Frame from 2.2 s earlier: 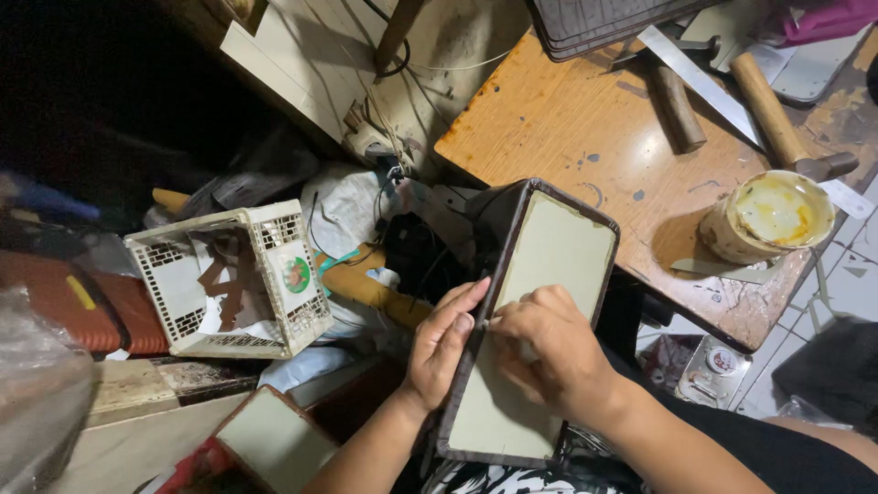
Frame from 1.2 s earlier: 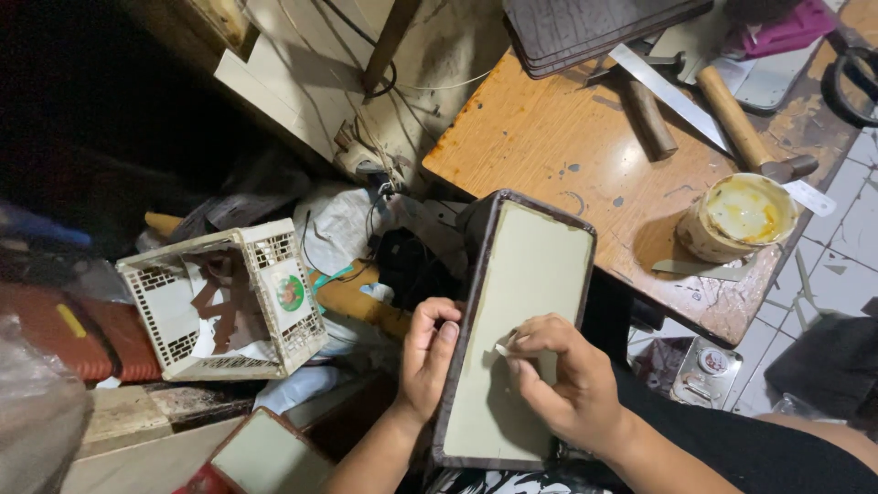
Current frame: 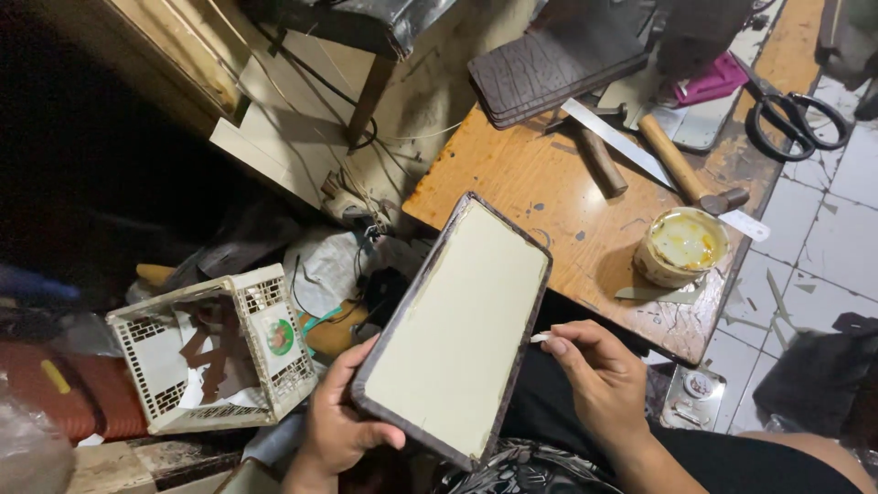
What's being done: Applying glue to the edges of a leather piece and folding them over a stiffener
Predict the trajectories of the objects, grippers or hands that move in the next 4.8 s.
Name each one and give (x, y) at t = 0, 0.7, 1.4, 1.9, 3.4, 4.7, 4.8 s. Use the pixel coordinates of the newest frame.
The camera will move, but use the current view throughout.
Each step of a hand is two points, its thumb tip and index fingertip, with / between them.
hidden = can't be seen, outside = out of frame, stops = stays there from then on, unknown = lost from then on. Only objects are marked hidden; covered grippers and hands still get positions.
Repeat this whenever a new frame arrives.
brown leather box with cream stiffener panel: (457, 331) (449, 297) (444, 300) (444, 304) (453, 295) stops
small white glue applicator: (540, 336) (720, 267) (709, 226) (705, 242) (472, 248) (449, 263) (455, 257)
left hand: (395, 439)/(375, 341) (383, 399)/(363, 290) (329, 343)/(358, 292) (326, 354)/(357, 294) (357, 364)/(388, 303) (368, 375)/(399, 317) (370, 375)/(400, 317)
right hand: (554, 344)/(555, 335) (727, 282)/(742, 269) (712, 245)/(709, 227) (709, 261)/(703, 240) (484, 266)/(478, 252) (452, 271)/(462, 248) (459, 263)/(468, 238)

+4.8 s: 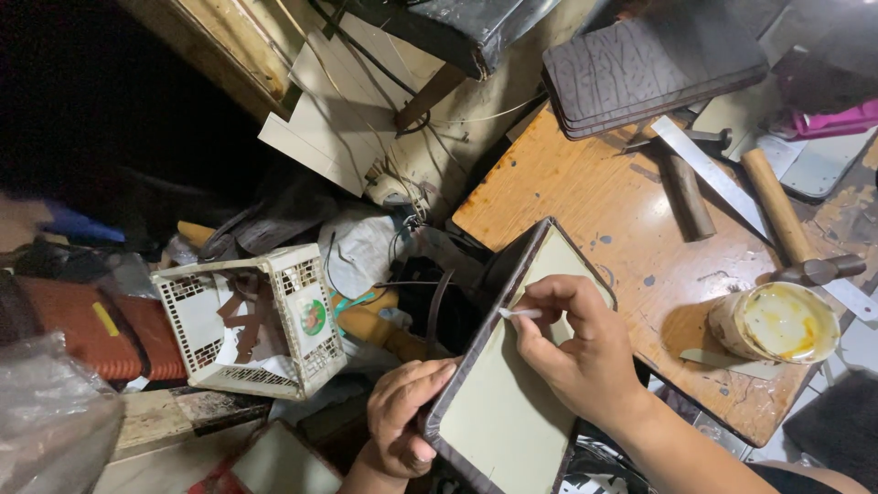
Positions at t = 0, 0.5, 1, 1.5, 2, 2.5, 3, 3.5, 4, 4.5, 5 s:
small white glue applicator: (517, 313) (523, 304) (514, 323) (495, 342) (492, 344) (479, 363) (491, 346) (523, 300) (548, 255) (538, 270) (522, 301)
right hand: (520, 320)/(535, 295) (527, 311)/(538, 287) (519, 330)/(528, 307) (505, 352)/(505, 341) (507, 352)/(505, 342) (495, 380)/(495, 369) (505, 360)/(505, 353) (532, 311)/(543, 283) (553, 260)/(564, 234) (545, 276)/(545, 257) (530, 309)/(525, 294)

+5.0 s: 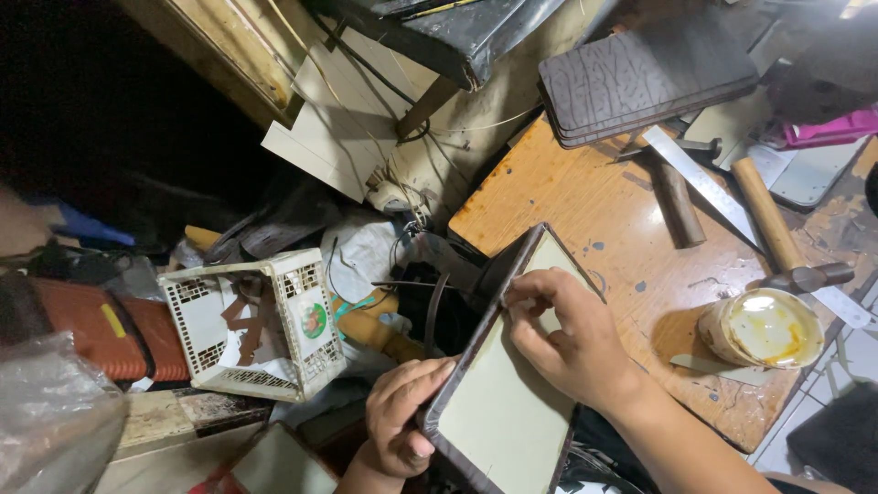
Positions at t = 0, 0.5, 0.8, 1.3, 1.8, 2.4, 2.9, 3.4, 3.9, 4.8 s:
brown leather box with cream stiffener panel: (509, 369) (509, 369) (509, 368) (508, 360) (500, 355) (499, 355) (499, 355) (496, 372) (493, 377) (486, 380)
small white glue applicator: (510, 302) (483, 346) (589, 337) (808, 330) (782, 331) (788, 331) (825, 351) (785, 353) (479, 360) (466, 367)
left hand: (419, 453)/(450, 371) (420, 452)/(450, 371) (412, 442)/(445, 359) (408, 413)/(437, 336) (398, 406)/(420, 332) (397, 406)/(422, 334) (395, 406)/(419, 335) (394, 412)/(433, 336) (397, 430)/(435, 348) (398, 442)/(437, 360)
right hand: (519, 310)/(514, 295) (493, 361)/(487, 347) (596, 357)/(600, 339) (818, 345)/(833, 327) (803, 346)/(789, 333) (805, 351)/(801, 312) (839, 374)/(834, 338) (797, 377)/(806, 343) (494, 384)/(490, 376) (469, 376)/(480, 367)

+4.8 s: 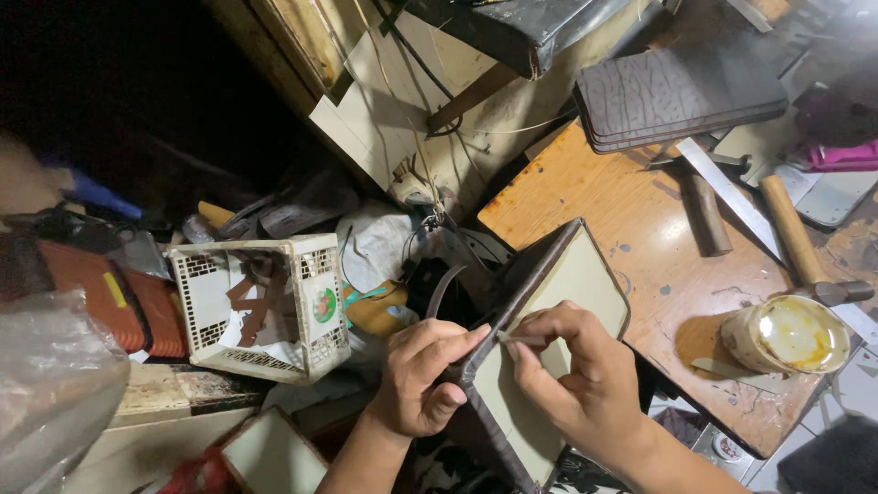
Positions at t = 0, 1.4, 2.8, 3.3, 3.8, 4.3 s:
small white glue applicator: (516, 338) (481, 370) (484, 364) (604, 349) (708, 337) (798, 326)
left hand: (453, 400)/(484, 331) (457, 406)/(488, 333) (464, 405)/(494, 334) (465, 404)/(498, 334) (462, 403)/(492, 331) (446, 372)/(476, 306)
right hand: (518, 347)/(530, 338) (493, 395)/(493, 376) (518, 376)/(494, 362) (513, 385)/(492, 358) (550, 325)/(542, 301) (813, 336)/(823, 322)

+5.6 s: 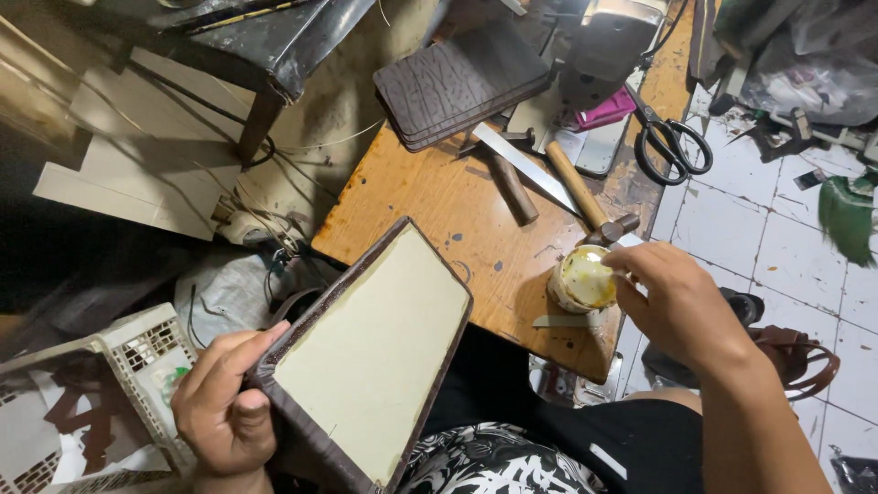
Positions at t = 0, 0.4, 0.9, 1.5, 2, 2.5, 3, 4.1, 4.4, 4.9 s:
brown leather box with cream stiffener panel: (370, 354) (368, 355) (369, 365) (353, 386) (350, 390) (353, 388) (355, 388) stops
small white glue applicator: (609, 269) (640, 288) (624, 278) (312, 383) (288, 399) (295, 395) (290, 403) (294, 392) (299, 383) (290, 404)
left hand: (252, 402)/(278, 329) (248, 408)/(274, 334) (248, 404)/(290, 329) (249, 434)/(293, 350) (251, 440)/(294, 353) (252, 436)/(298, 351) (255, 436)/(296, 351) stops
right hand: (618, 281)/(608, 268) (645, 301)/(634, 286) (634, 290)/(632, 273) (349, 397)/(330, 396) (319, 404)/(304, 401) (326, 392)/(308, 397) (325, 394)/(301, 404) (330, 386)/(300, 392) (330, 382)/(309, 381) (328, 405)/(308, 405)

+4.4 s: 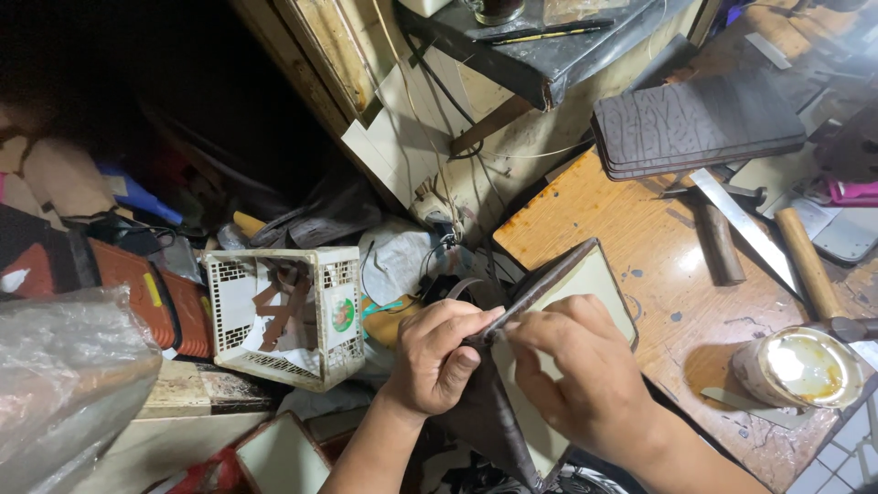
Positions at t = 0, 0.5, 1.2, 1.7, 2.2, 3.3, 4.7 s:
brown leather box with cream stiffener panel: (551, 355) (549, 357) (551, 357) (554, 357) (557, 358) (576, 393) (634, 326)
small white glue applicator: (501, 332) (497, 343) (496, 353) (499, 354) (503, 333) (740, 402) (662, 412)
left hand: (467, 357)/(498, 312) (469, 357)/(499, 311) (470, 353)/(500, 309) (472, 354)/(502, 310) (474, 356)/(504, 310) (504, 266)/(532, 258) (551, 261)/(576, 255)
right hand: (521, 343)/(514, 332) (521, 358)/(514, 348) (519, 362)/(507, 356) (517, 367)/(507, 359) (525, 341)/(517, 328) (749, 417)/(778, 412) (672, 420)/(689, 417)

